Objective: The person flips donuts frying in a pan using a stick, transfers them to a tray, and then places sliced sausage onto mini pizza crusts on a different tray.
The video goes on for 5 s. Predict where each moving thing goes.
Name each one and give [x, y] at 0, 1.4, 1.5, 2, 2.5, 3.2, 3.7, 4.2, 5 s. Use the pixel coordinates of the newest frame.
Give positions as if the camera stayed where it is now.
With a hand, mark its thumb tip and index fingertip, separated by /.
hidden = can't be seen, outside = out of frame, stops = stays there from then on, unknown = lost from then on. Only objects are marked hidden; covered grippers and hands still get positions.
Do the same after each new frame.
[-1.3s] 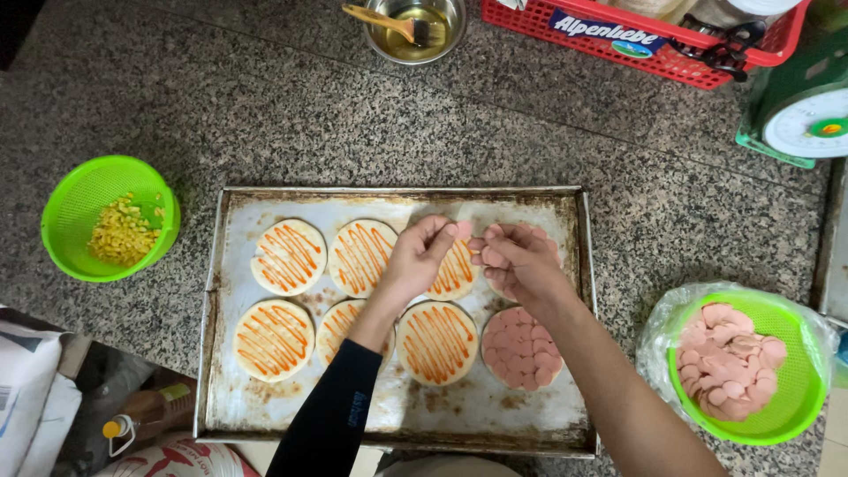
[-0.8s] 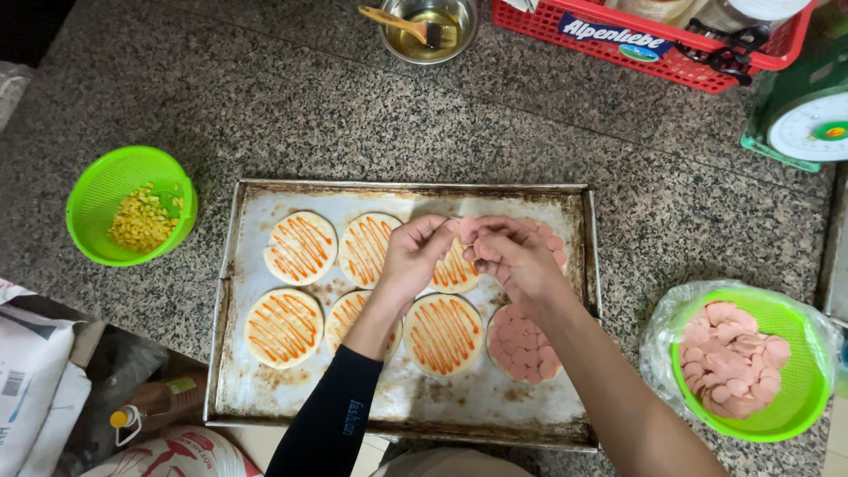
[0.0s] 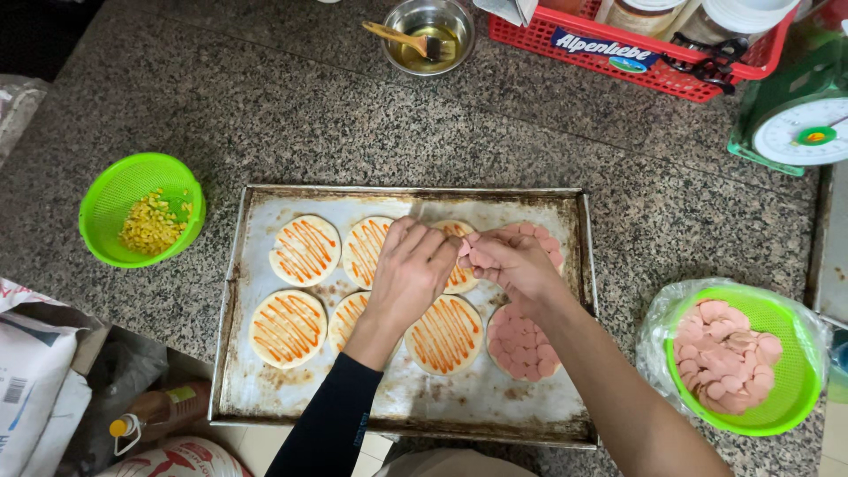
handful of sausage slices: [473, 252] [489, 247] [498, 246] [506, 252] [500, 256] [484, 267] [499, 263] [491, 267] [480, 274]
round sausage slice: hidden [444, 242] [421, 236] hidden hidden hidden [451, 225] stops
round sausage slice: hidden hidden hidden hidden hidden [464, 250] hidden hidden [453, 237]
left hand: [452, 257]/[455, 244] [440, 249]/[437, 246] [416, 241]/[413, 246] [452, 237]/[445, 244] [449, 228]/[439, 231] [459, 247]/[451, 248] [450, 242]/[445, 246] [447, 242]/[438, 249] [467, 263]/[463, 253]
right hand: [473, 236]/[466, 243] [491, 233]/[482, 235] [502, 229]/[491, 230] [504, 242]/[500, 236] [500, 241]/[493, 238] [485, 250]/[473, 245] [502, 244]/[491, 243] [490, 252]/[483, 250] [478, 263]/[469, 257]

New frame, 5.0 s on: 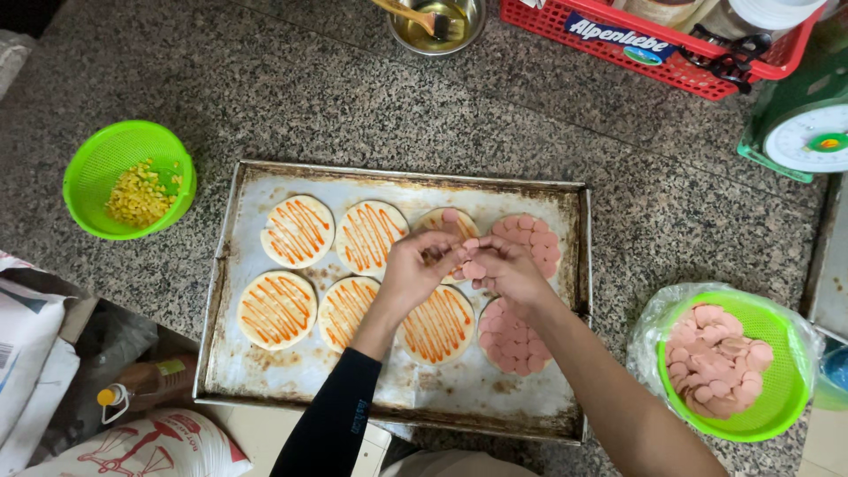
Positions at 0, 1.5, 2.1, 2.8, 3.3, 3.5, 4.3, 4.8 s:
handful of sausage slices: [474, 265] [482, 264] [488, 260] [482, 262] [468, 264] [477, 264] [480, 254] [464, 249]
round sausage slice: [469, 245] hidden [444, 242] stops
round sausage slice: hidden [471, 247] [448, 254] stops
round sausage slice: hidden hidden hidden hidden [455, 252] [429, 251] hidden hidden
left hand: [462, 255]/[458, 244] [458, 240]/[455, 250] [447, 257]/[445, 260] [458, 248]/[452, 251] [449, 251]/[443, 255] [426, 253]/[420, 258] [448, 257]/[438, 262] [455, 251]/[448, 245]
right hand: [473, 254]/[464, 247] [489, 245]/[477, 243] [488, 256]/[484, 240] [486, 247]/[478, 248] [475, 261]/[465, 250] [484, 259]/[475, 247] [488, 251]/[480, 247] [472, 248]/[463, 240]

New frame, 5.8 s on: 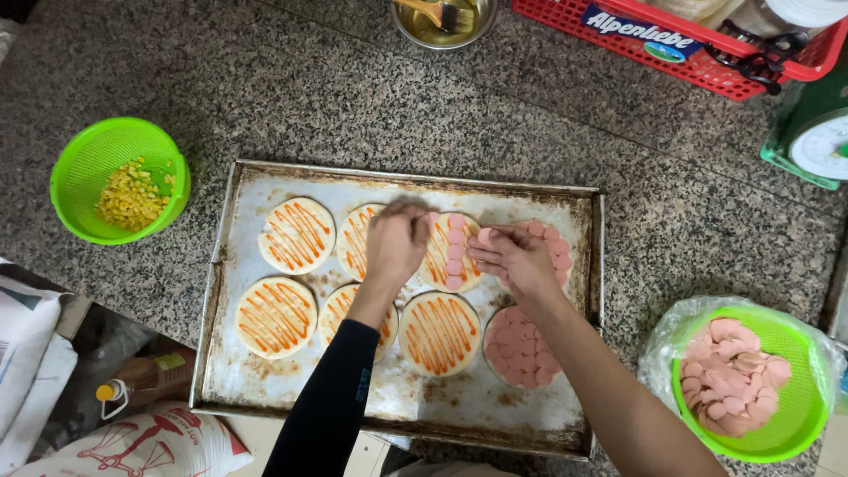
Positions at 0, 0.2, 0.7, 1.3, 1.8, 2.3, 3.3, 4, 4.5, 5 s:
round sausage slice: [433, 217] [436, 218] [442, 219] [440, 208] [438, 198] stops
round sausage slice: hidden hidden hidden hidden [425, 220] [433, 220] hidden [420, 199] stops
left hand: [424, 217]/[424, 216] [437, 220]/[434, 220] [435, 216]/[430, 215] [452, 218]/[446, 221] [423, 219]/[417, 224] [428, 221]/[420, 214] [493, 212]/[490, 207] [747, 383]/[745, 367] [729, 377]/[729, 351] [737, 372]/[731, 347]
right hand: [494, 232]/[486, 231] [493, 232]/[484, 231] [489, 234]/[480, 233] [485, 235]/[479, 235] [486, 233]/[474, 232] [488, 232]/[476, 232] [657, 247]/[635, 241] [759, 365]/[773, 327] [750, 340]/[748, 322] [762, 314]/[734, 301]

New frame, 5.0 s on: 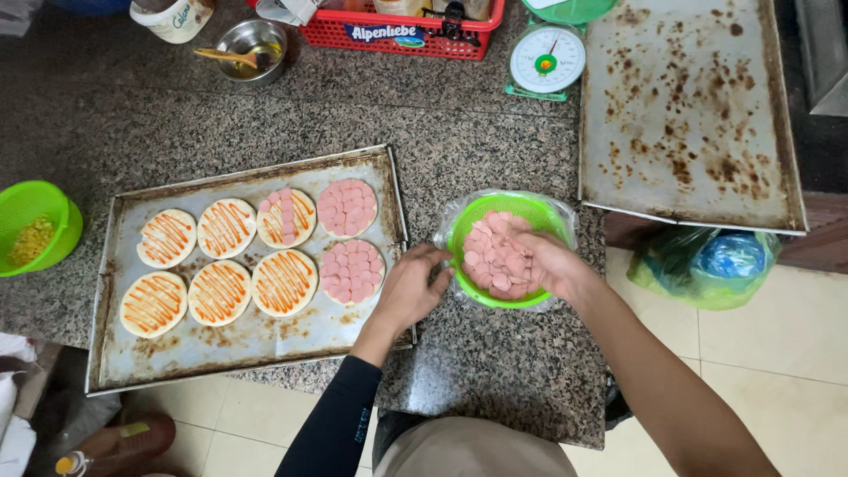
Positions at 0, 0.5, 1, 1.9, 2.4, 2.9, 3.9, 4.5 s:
handful of sausage slices: [517, 254] [485, 253] [305, 271] [225, 257] [240, 260] [259, 262] [273, 258] [260, 255]
left hand: [448, 272]/[449, 257] [420, 269]/[423, 254] [252, 275]/[253, 258] [190, 245]/[202, 260] [219, 253]/[226, 256] [207, 247]/[209, 251] [235, 244]/[230, 241] [209, 243]/[215, 234]
right hand: [513, 237]/[504, 236] [482, 232]/[471, 222] [298, 255]/[292, 249] [217, 252]/[224, 254] [233, 254]/[238, 264] [255, 249]/[252, 252] [271, 249]/[270, 246] [257, 238]/[256, 240]

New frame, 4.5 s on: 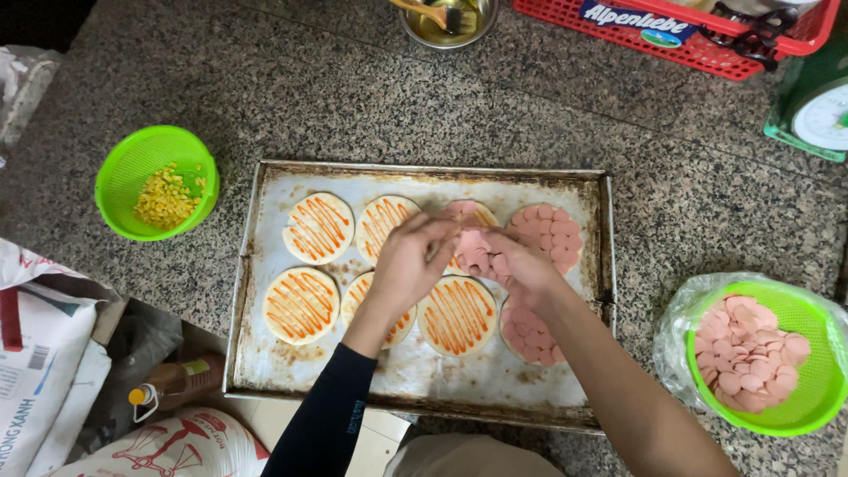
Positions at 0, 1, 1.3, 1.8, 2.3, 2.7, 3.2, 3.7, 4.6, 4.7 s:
handful of sausage slices: [480, 254] [477, 261] [497, 258] [498, 255] [483, 254] [482, 256] [486, 255] [498, 257] stops
left hand: [452, 243]/[455, 231] [454, 239]/[448, 240] [411, 237]/[412, 239] [438, 242]/[426, 250] [461, 238]/[462, 230] [462, 251]/[466, 241] [469, 244]/[479, 232] [476, 243]/[472, 237] [441, 246]/[437, 250] [440, 244]/[433, 248]
right hand: [484, 234]/[471, 232] [470, 251]/[463, 244] [490, 239]/[485, 237] [491, 244]/[483, 240] [483, 249]/[475, 240] [486, 253]/[476, 245] [487, 237]/[478, 237] [491, 236]/[481, 237] [504, 227]/[495, 227] [501, 230]/[490, 229]

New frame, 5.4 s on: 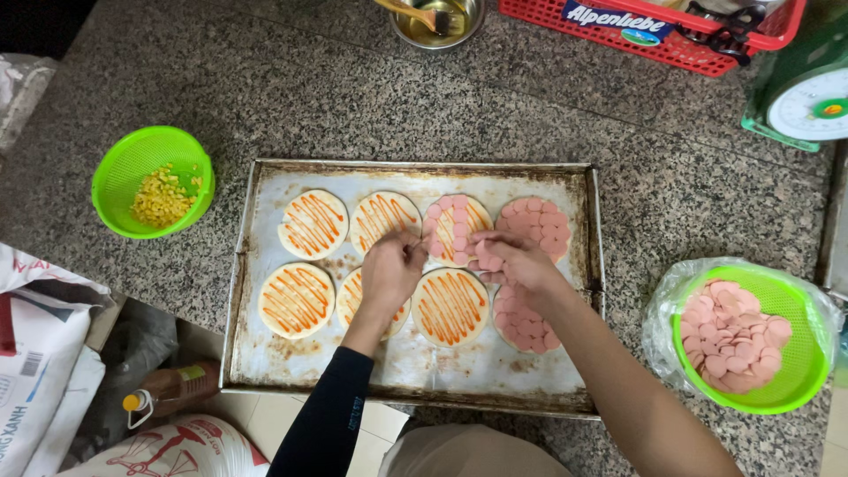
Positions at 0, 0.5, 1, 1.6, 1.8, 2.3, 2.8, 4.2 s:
handful of sausage slices: [486, 256] [495, 258] [483, 251] [478, 245] [480, 239] [504, 234] [504, 237] [493, 239]
left hand: [426, 246]/[418, 249] [446, 248]/[438, 250] [461, 238]/[456, 236] [456, 234]/[457, 222] [453, 227]/[452, 218] [454, 205]/[450, 207] [453, 205]/[444, 194] [448, 217]/[439, 207]
right hand: [488, 244]/[474, 239] [492, 248]/[484, 240] [482, 241]/[476, 235] [478, 229]/[470, 226] [482, 223]/[474, 224] [501, 219]/[494, 218] [505, 216]/[490, 217] [495, 226]/[481, 218]

